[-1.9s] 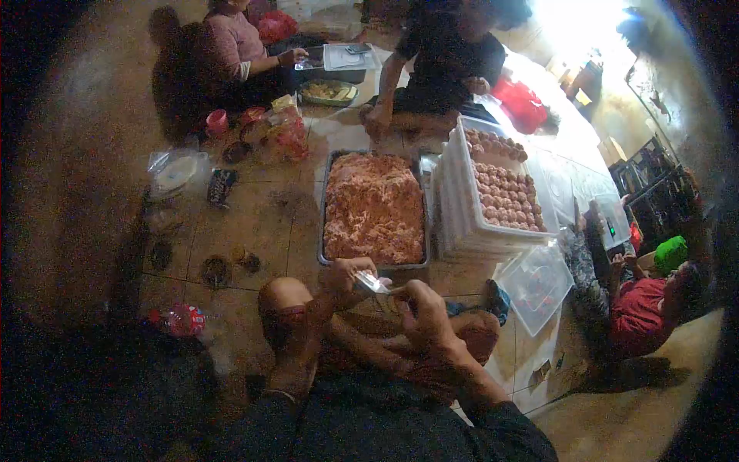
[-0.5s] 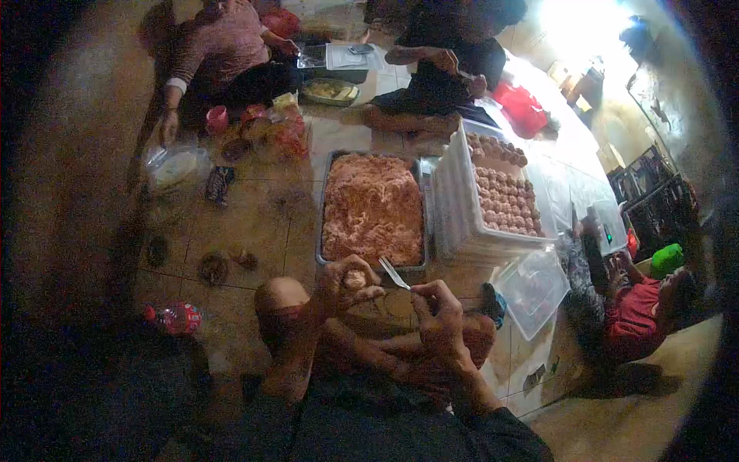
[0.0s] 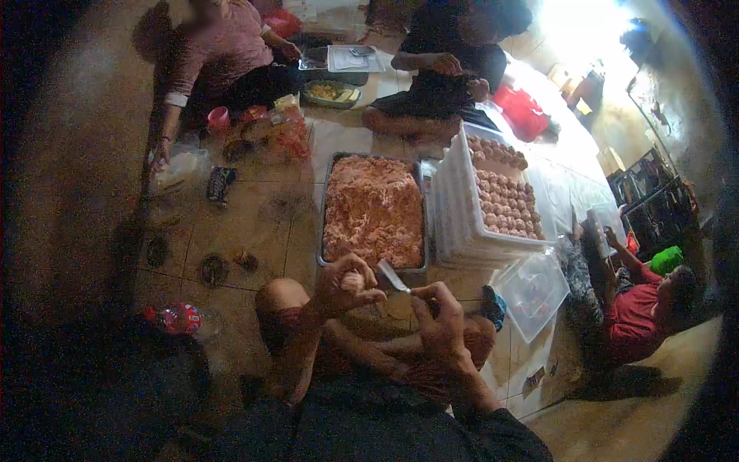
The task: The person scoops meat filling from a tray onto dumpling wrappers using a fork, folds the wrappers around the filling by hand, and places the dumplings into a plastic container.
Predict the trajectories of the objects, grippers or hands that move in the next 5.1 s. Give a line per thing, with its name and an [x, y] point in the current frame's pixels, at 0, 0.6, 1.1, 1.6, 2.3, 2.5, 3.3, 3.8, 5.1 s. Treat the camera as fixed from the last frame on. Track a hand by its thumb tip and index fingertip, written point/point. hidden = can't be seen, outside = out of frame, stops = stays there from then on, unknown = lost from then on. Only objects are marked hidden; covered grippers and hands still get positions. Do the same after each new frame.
metal fork: [400, 283] [393, 247] [403, 255] [413, 263] [413, 263] [413, 263] [413, 263] [413, 263] [404, 253]
meat-filled dumpling wrapper: [352, 282] [369, 267] [405, 255] [503, 157] [493, 156] hidden hidden hidden hidden
left hand: [381, 287]/[373, 280] [368, 276]/[375, 261] [389, 262]/[393, 242] [328, 261]/[340, 262] [343, 260]/[345, 260] [343, 261]/[345, 263] [351, 275]/[362, 268] [340, 247]/[391, 242] [378, 318]/[380, 308]
right hand: [411, 300]/[411, 294] [403, 254]/[404, 246] [416, 252]/[420, 234] [498, 158]/[506, 144] [486, 160]/[496, 141] [509, 161]/[516, 152] [507, 202]/[509, 201] [398, 286]/[396, 267] [405, 263]/[408, 255]

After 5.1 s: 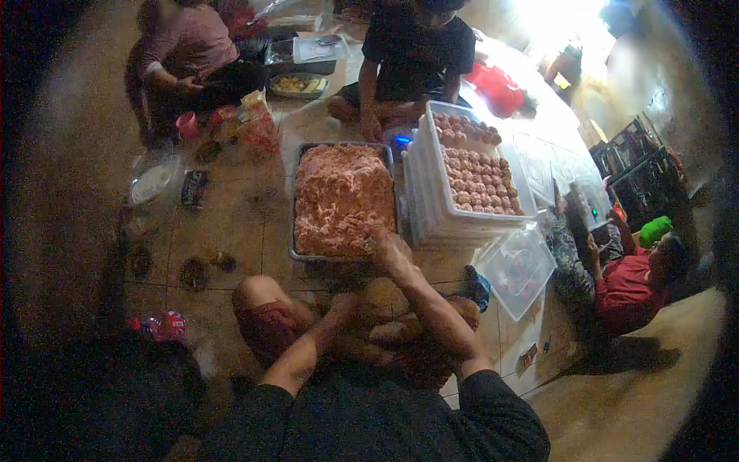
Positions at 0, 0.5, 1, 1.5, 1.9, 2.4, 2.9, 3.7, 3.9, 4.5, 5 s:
metal fork: [376, 239] [372, 158] [356, 189] [357, 202] [381, 208] [374, 242] [365, 275] [361, 264] [362, 259] [367, 261] [376, 231]
meat-filled dumpling wrapper: hidden hidden [379, 280] [374, 292] [368, 291] [348, 252] [332, 264] [339, 275] [339, 276] [347, 262] [330, 265]
left hand: [360, 306]/[361, 296] [368, 305]/[369, 297] [381, 287]/[376, 277] [380, 295]/[374, 283] [366, 272]/[377, 269] [302, 230]/[356, 223] [291, 239]/[335, 231] [311, 242]/[355, 251] [312, 240]/[356, 255] [307, 238]/[351, 247] [304, 231]/[354, 243]
right hand: [379, 249]/[381, 240] [373, 182]/[371, 173] [367, 201]/[357, 193] [366, 203]/[363, 197] [390, 212]/[393, 210] [389, 253]/[386, 243] [389, 287]/[378, 275] [382, 274]/[376, 263] [384, 272]/[381, 264] [380, 271]/[379, 266] [382, 231]/[382, 227]

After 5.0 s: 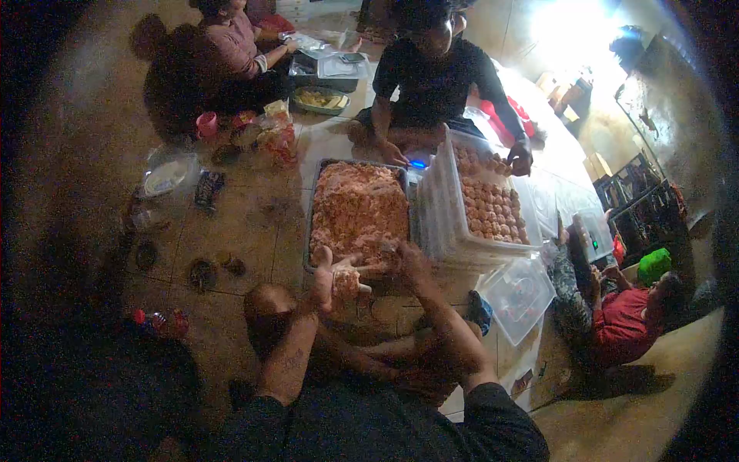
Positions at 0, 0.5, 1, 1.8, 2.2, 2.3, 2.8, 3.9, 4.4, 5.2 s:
metal fork: [393, 251] [386, 270] [378, 283] [388, 272] [383, 274] [383, 273] [365, 297] [391, 260] [388, 295] [391, 295]
meat-filled dumpling wrapper: [345, 280] [346, 275] [348, 278] [355, 270] [349, 275] [349, 275] [341, 281] [364, 289] [363, 284] [345, 277]
left hand: [323, 243]/[371, 260] [315, 243]/[360, 243] [320, 248]/[362, 251] [311, 246]/[358, 251] [317, 249]/[365, 250] [317, 252]/[364, 249] [311, 257]/[353, 255] [360, 283]/[382, 272] [378, 282]/[368, 276] [360, 277]/[360, 273]
right hand: [398, 251]/[398, 247] [401, 280]/[399, 275] [392, 294]/[390, 284] [404, 282]/[402, 274] [399, 286]/[398, 278] [396, 291]/[393, 281] [379, 315]/[377, 298] [398, 272]/[392, 271] [394, 300]/[390, 294] [396, 305]/[391, 298]

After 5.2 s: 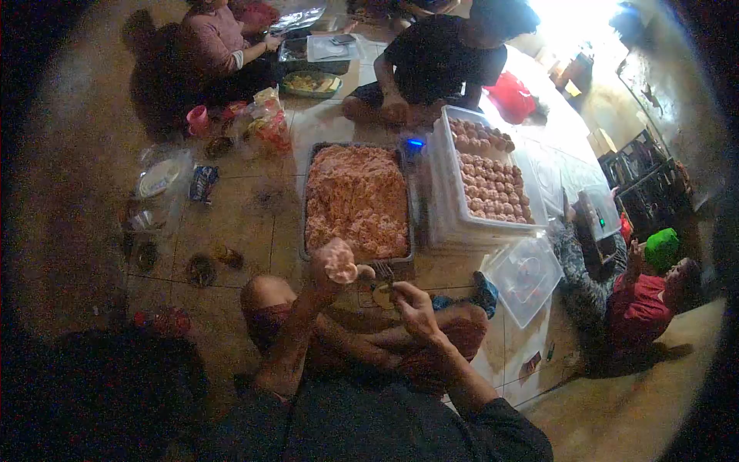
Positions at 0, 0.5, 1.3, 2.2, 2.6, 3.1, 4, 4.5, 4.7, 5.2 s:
metal fork: [389, 282] [382, 290] [379, 298] [388, 292] [382, 292] [371, 291] [392, 241] [369, 267] [374, 282] [364, 285]
meat-filled dumpling wrapper: [339, 266] [340, 269] [347, 273] [361, 282] [359, 284] [358, 284] [328, 283] [336, 276] [337, 273] [338, 279]
left hand: [354, 266]/[355, 260] [356, 276]/[357, 265] [357, 285]/[358, 268] [370, 289]/[373, 283] [372, 288]/[369, 279] [366, 289]/[370, 274] [348, 296]/[340, 287] [355, 284]/[349, 271] stops
right hand: [395, 292]/[389, 285] [385, 303]/[377, 298] [381, 314]/[375, 305] [406, 305]/[407, 295] [404, 303]/[405, 295] [389, 301]/[391, 296] [395, 249]/[399, 245] [384, 274]/[384, 271] [389, 288]/[389, 281] [385, 294]/[389, 290]

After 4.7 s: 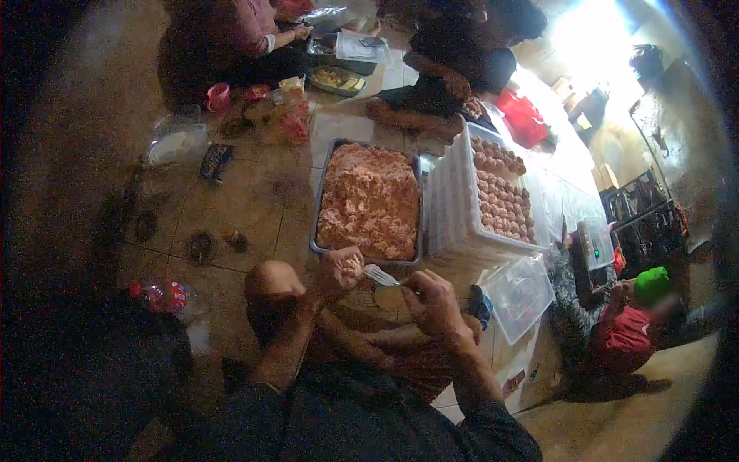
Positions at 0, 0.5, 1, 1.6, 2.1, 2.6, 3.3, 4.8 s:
metal fork: [389, 280] [379, 281] [381, 284] [403, 270] hidden hidden [407, 250] [410, 237]
meat-filled dumpling wrapper: [351, 267] [352, 273] [357, 276] [367, 265] [371, 265] [431, 232] [517, 164] hidden
left hand: [370, 278]/[367, 270] [372, 276]/[365, 269] [378, 279]/[367, 270] [388, 279]/[384, 271] [384, 281]/[377, 267] [424, 241]/[424, 216] [267, 220]/[306, 222] [380, 305]/[388, 298]
right hand: [404, 286]/[405, 280] [400, 292]/[404, 289] [400, 294]/[402, 291] [408, 288]/[410, 286] [395, 240]/[395, 234] [436, 232]/[441, 219] [521, 153]/[515, 157] [424, 239]/[426, 240]

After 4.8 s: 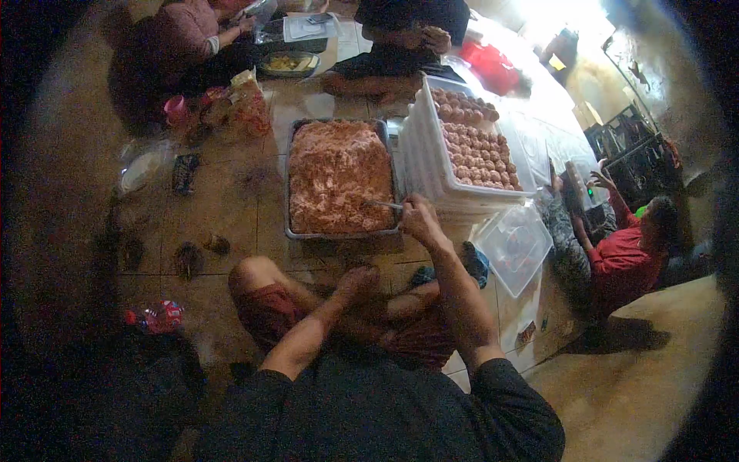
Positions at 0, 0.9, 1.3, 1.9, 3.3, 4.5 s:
metal fork: [385, 204] [370, 185] [367, 192] [362, 194] [360, 245] [362, 191]
meat-filled dumpling wrapper: hidden [372, 264] [379, 277] [368, 267] [330, 249] [327, 256]
left hand: [372, 279]/[378, 270] [375, 257]/[372, 259] [383, 277]/[380, 269] [363, 245]/[374, 252] [295, 214]/[349, 221] [296, 231]/[338, 230]
right hand: [399, 203]/[401, 204] [375, 181]/[367, 173] [372, 186]/[367, 170] [370, 196]/[373, 188] [380, 251]/[369, 242] [372, 191]/[373, 184]

